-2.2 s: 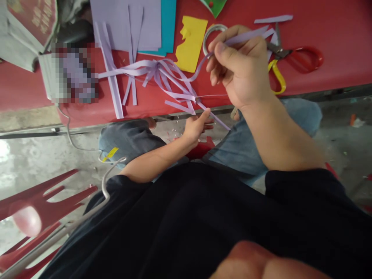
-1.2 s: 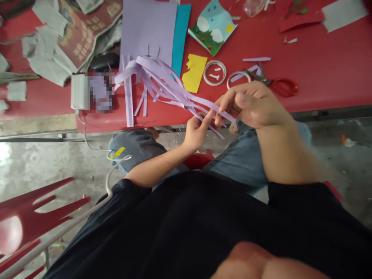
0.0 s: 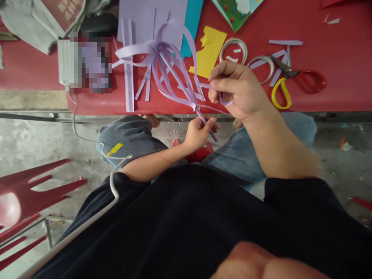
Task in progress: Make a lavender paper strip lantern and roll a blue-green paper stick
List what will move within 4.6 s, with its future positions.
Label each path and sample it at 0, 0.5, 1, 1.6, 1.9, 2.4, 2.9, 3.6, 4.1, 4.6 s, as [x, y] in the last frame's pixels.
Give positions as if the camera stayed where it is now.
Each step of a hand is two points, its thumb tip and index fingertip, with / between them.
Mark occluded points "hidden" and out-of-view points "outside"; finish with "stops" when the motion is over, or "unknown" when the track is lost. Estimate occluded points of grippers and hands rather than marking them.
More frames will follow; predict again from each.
lavender paper strip lantern: [170, 71] [180, 77] [189, 87] [187, 76] [186, 72] [185, 73] [185, 77] [183, 78] [183, 79] [180, 81]
left hand: [217, 116]/[215, 121] [223, 122]/[222, 127] [233, 129]/[230, 132] [187, 104]/[204, 106] [191, 101]/[200, 109] [189, 101]/[201, 109] [189, 103]/[202, 112] [195, 107]/[196, 119] [196, 111]/[196, 120] [198, 111]/[199, 118]
right hand: [206, 81]/[213, 80] [231, 69]/[235, 67] [240, 73]/[245, 71] [211, 95]/[215, 92] [203, 101]/[206, 97] [195, 98]/[202, 97] [194, 103]/[196, 103] [201, 106]/[195, 105] [198, 105]/[194, 108] [198, 104]/[197, 110]

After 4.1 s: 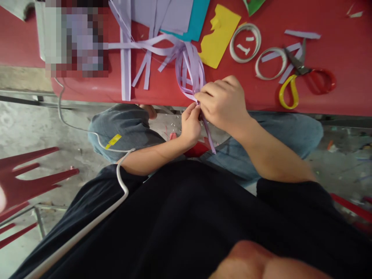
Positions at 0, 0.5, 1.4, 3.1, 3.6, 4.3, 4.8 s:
lavender paper strip lantern: [188, 67] [185, 68] [191, 61] [188, 6] outside outside outside
left hand: [199, 104]/[199, 114] [202, 105]/[202, 112] [206, 103]/[205, 108] [109, 18]/outside outside [189, 2]/outside outside
right hand: [203, 98]/[198, 101] [204, 97]/[201, 104] [207, 101]/[202, 102] [208, 115]/[207, 114] [249, 92]/[248, 91] [283, 74]/[281, 69] [283, 71]/[281, 67]

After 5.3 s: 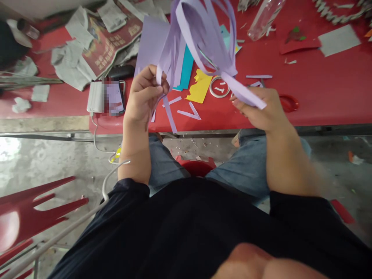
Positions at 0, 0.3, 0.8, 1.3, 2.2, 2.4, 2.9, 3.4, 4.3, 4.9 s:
lavender paper strip lantern: [201, 36] [199, 36] [209, 36] [207, 33] [180, 33] [168, 40] [164, 47] [162, 47] [159, 51] [163, 41]
left hand: [164, 87]/[163, 80] [170, 91]/[160, 82] [155, 85]/[158, 75] [144, 71]/[128, 68] [195, 100]/[193, 101] [191, 97]/[188, 101] [183, 97]/[189, 92] [179, 83]/[174, 79] [182, 85]/[177, 89] [181, 86]/[175, 94]
right hand: [231, 103]/[231, 100] [229, 102]/[230, 101] [236, 100]/[232, 99] [233, 102]/[231, 101] [213, 99]/[210, 107] [205, 101]/[205, 109] [201, 105]/[200, 113] [199, 107]/[207, 119] [199, 114]/[196, 114] [202, 107]/[202, 108]

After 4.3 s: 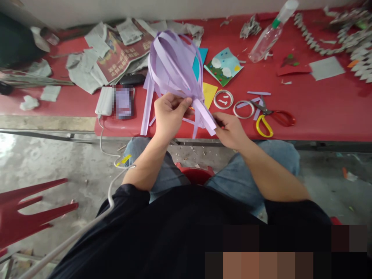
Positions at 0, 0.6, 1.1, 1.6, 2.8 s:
lavender paper strip lantern: [176, 66] [181, 58] [173, 64] [172, 65] [172, 70]

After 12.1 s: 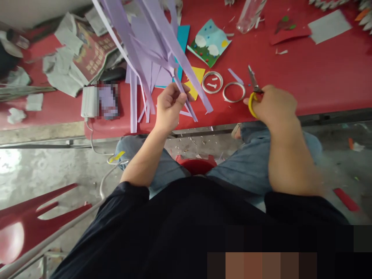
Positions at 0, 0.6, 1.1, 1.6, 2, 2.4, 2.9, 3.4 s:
lavender paper strip lantern: [148, 43] [194, 25] [211, 19] [216, 24] [215, 32] [220, 31] [214, 24] [207, 24]
left hand: [186, 95]/[188, 92] [205, 106]/[203, 102] [215, 116]/[208, 112] [212, 117]/[211, 115] [208, 118]/[216, 119] [211, 120]/[210, 118] [212, 119]/[206, 117] [209, 115]/[204, 114]
right hand: [245, 100]/[259, 95] [216, 111]/[212, 106] [214, 96]/[208, 96] [217, 97]/[211, 95] [215, 96]/[212, 95] [216, 96]/[213, 94] [212, 97]/[210, 96] [210, 102]/[207, 99]

